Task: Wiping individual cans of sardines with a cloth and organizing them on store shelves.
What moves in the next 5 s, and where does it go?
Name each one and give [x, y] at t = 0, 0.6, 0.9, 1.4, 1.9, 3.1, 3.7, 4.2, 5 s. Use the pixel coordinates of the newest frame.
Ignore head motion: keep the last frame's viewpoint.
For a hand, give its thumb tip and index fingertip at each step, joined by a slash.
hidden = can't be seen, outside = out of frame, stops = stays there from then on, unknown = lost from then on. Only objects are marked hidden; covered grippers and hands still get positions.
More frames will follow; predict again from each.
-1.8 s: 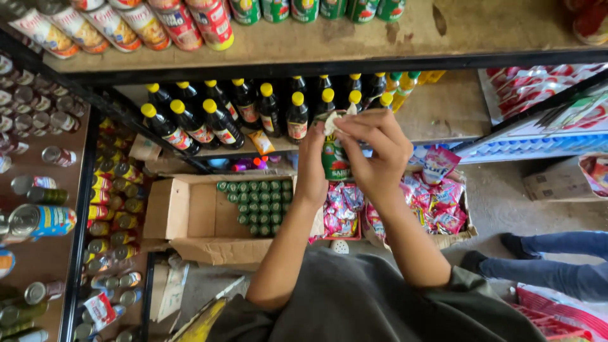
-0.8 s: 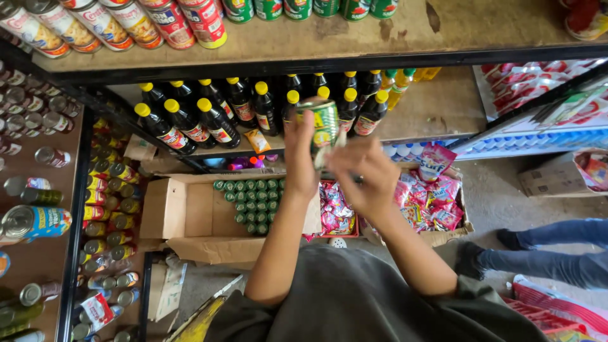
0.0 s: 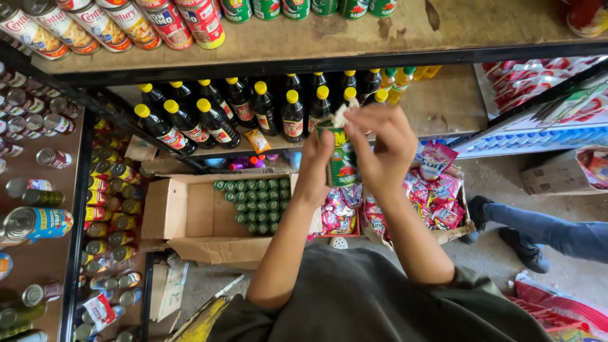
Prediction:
green sardine can: [339, 158] [313, 131] [328, 159] [321, 145] [306, 133] [316, 140] [320, 149] [313, 154] [308, 137]
small white cloth: [343, 114] [320, 162] [334, 127] [320, 144] [316, 157] [326, 138] [318, 146] [297, 144] [307, 150]
left hand: [334, 134]/[351, 123] [290, 116]/[315, 115] [315, 125]/[338, 121] [300, 121]/[331, 115] [292, 117]/[303, 111] [334, 151]/[320, 118] [338, 161]/[324, 127] [344, 147]/[328, 128] [324, 138]/[308, 115]
right hand: [346, 122]/[347, 116] [319, 172]/[319, 172] [332, 139]/[332, 144] [323, 146]/[326, 147] [314, 171]/[316, 169] [339, 141]/[333, 143] [323, 136]/[313, 141] [308, 143]/[299, 146] [320, 152]/[306, 156]

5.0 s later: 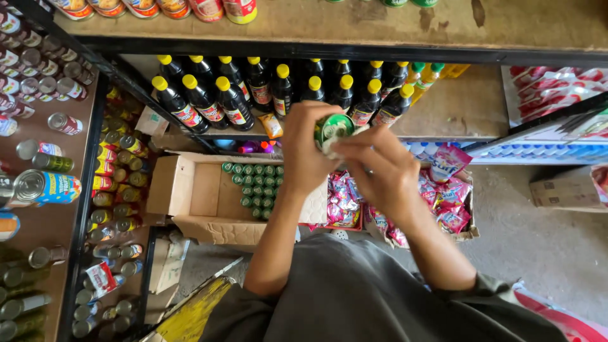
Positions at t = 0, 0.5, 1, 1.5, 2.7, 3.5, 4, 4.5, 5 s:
green sardine can: [334, 132] [346, 135] [364, 136] [354, 126] [360, 132] [349, 151] [336, 136] [337, 138] [333, 145]
small white cloth: [333, 145] [351, 140] [372, 127] [360, 140] [371, 126] [366, 118] [358, 139] [340, 148] [346, 139]
left hand: [349, 135]/[338, 109] [370, 135]/[356, 111] [379, 130]/[372, 112] [370, 123]/[362, 104] [379, 132]/[370, 108] [339, 117]/[347, 106] [321, 117]/[345, 117] [321, 125]/[346, 135] [321, 129]/[343, 135]
right hand: [347, 148]/[333, 152] [358, 141]/[353, 142] [381, 117]/[380, 117] [362, 137]/[358, 137] [383, 123]/[381, 126] [346, 176]/[342, 136] [360, 144]/[357, 143] [341, 157]/[332, 161] [351, 147]/[338, 157]

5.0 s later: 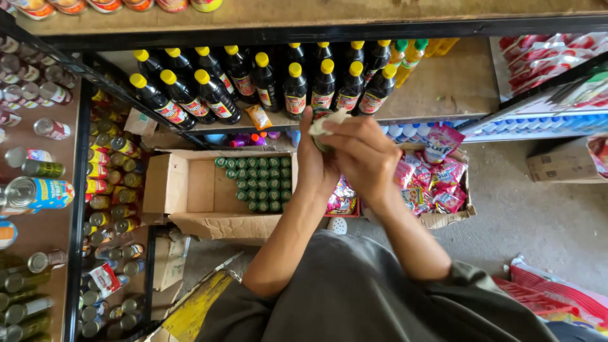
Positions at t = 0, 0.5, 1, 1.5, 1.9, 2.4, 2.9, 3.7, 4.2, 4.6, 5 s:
green sardine can: [322, 130] [320, 124] [322, 125] [344, 135] [369, 145] [377, 147] [388, 136] [400, 125] [441, 66] outside outside
small white cloth: [328, 123] [326, 131] [329, 141] [350, 158] [390, 158] [416, 160] [396, 169] [465, 129] hidden hidden hidden
left hand: [309, 113]/[331, 118] [302, 111]/[323, 115] [305, 110]/[328, 116] [326, 120]/[352, 126] [353, 128]/[373, 131] [360, 127]/[377, 132] [373, 122]/[397, 130] [397, 108]/[389, 103] [430, 39]/[439, 26] [387, 45]/[386, 4] [375, 53]/[374, 11]
right hand: [334, 131]/[320, 141] [332, 134]/[323, 149] [337, 142]/[329, 160] [359, 158]/[354, 175] [394, 159]/[390, 179] [423, 167]/[411, 183] [410, 171]/[400, 185] [479, 140]/[489, 102] [401, 91]/[425, 56] outside outside

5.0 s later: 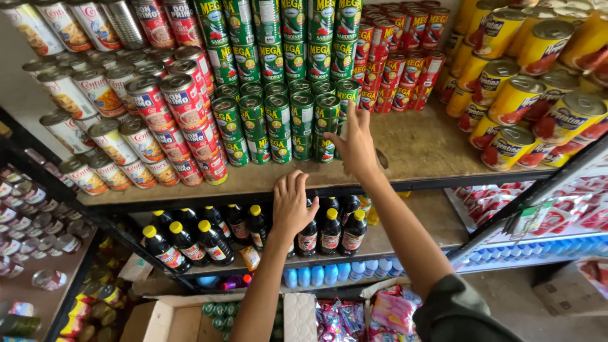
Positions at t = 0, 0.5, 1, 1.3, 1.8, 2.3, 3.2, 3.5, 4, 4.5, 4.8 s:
small white cloth: hidden hidden [239, 336] outside [237, 316] [249, 313] [287, 305] [307, 304] [353, 304] [354, 314] [350, 328]
green sardine can: [208, 309] [208, 309] [208, 309] [208, 309] [208, 309] outside [272, 316] [310, 312] [342, 318] [348, 339] outside
left hand: [315, 201]/[307, 177] [305, 267]/[297, 259] outside outside outside outside [279, 304]/[273, 296] [304, 294]/[301, 279] [338, 306]/[343, 289] [343, 315]/[352, 302] [335, 311]/[347, 302]
right hand: [323, 136]/[350, 103] [298, 240]/[286, 245] [242, 331]/[232, 325] outside [237, 317]/[232, 313] [247, 313]/[241, 309] [294, 305]/[278, 297] outside/[318, 316] outside/[344, 321] [354, 338]/[347, 334] [348, 341]/[346, 340]

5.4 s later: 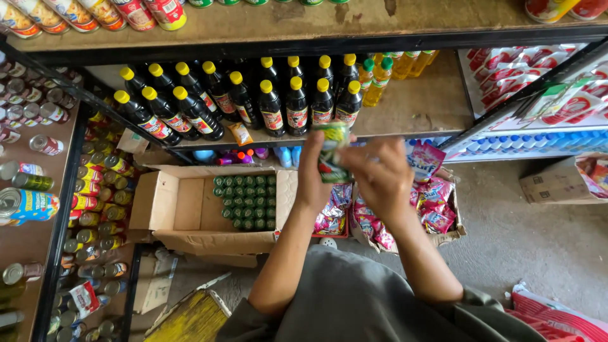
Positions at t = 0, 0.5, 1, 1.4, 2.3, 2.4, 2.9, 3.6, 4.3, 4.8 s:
small white cloth: [340, 147] [330, 151] [335, 149] [344, 134] [352, 136] [339, 168] [336, 176] [358, 143] [340, 171] [369, 138]
green sardine can: [333, 154] [328, 152] [329, 148] [340, 163] [350, 162] [341, 143] [336, 136] [355, 156] [342, 137] [349, 145]
left hand: [325, 136]/[337, 125] [318, 136]/[332, 125] [323, 133]/[331, 126] [327, 140]/[343, 128] [342, 142]/[353, 134] [333, 132]/[339, 121] [325, 123]/[337, 113] [344, 131]/[353, 121] [322, 126]/[345, 123] [350, 135]/[351, 122]
right hand: [346, 159]/[339, 157] [344, 161]/[337, 162] [351, 160]/[333, 161] [349, 148]/[338, 145] [356, 147]/[356, 143] [343, 169]/[343, 166] [335, 170]/[335, 165] [357, 133]/[359, 128] [335, 166]/[341, 165] [364, 149]/[364, 126]

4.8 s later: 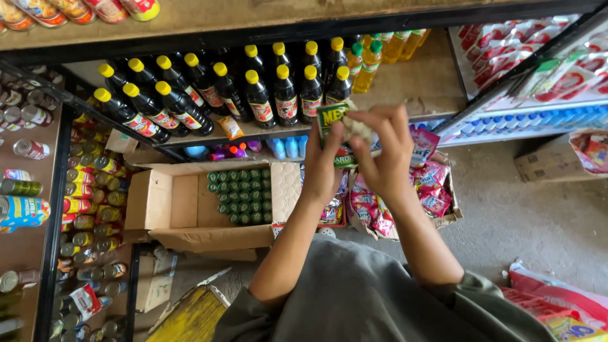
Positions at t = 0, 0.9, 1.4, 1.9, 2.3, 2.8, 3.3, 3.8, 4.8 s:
small white cloth: [356, 127] [339, 121] [319, 147] [316, 145] [312, 140] [321, 112] [319, 112] [324, 118] [314, 147]
green sardine can: [337, 135] [338, 154] [320, 129] [314, 123] [310, 122] [327, 141] [327, 145] [327, 145] [313, 142]
left hand: [338, 125]/[339, 111] [326, 129]/[342, 112] [297, 121]/[311, 102] [292, 121]/[303, 99] [285, 124]/[298, 101] [316, 119]/[321, 103] [317, 115]/[328, 102] [314, 118]/[321, 103] [297, 127]/[312, 121]
right hand: [351, 139]/[351, 114] [341, 139]/[330, 138] [325, 156]/[311, 158] [323, 154]/[312, 157] [320, 151]/[312, 153] [330, 117]/[330, 116] [325, 119]/[325, 119] [329, 127]/[330, 130] [319, 157]/[318, 154]

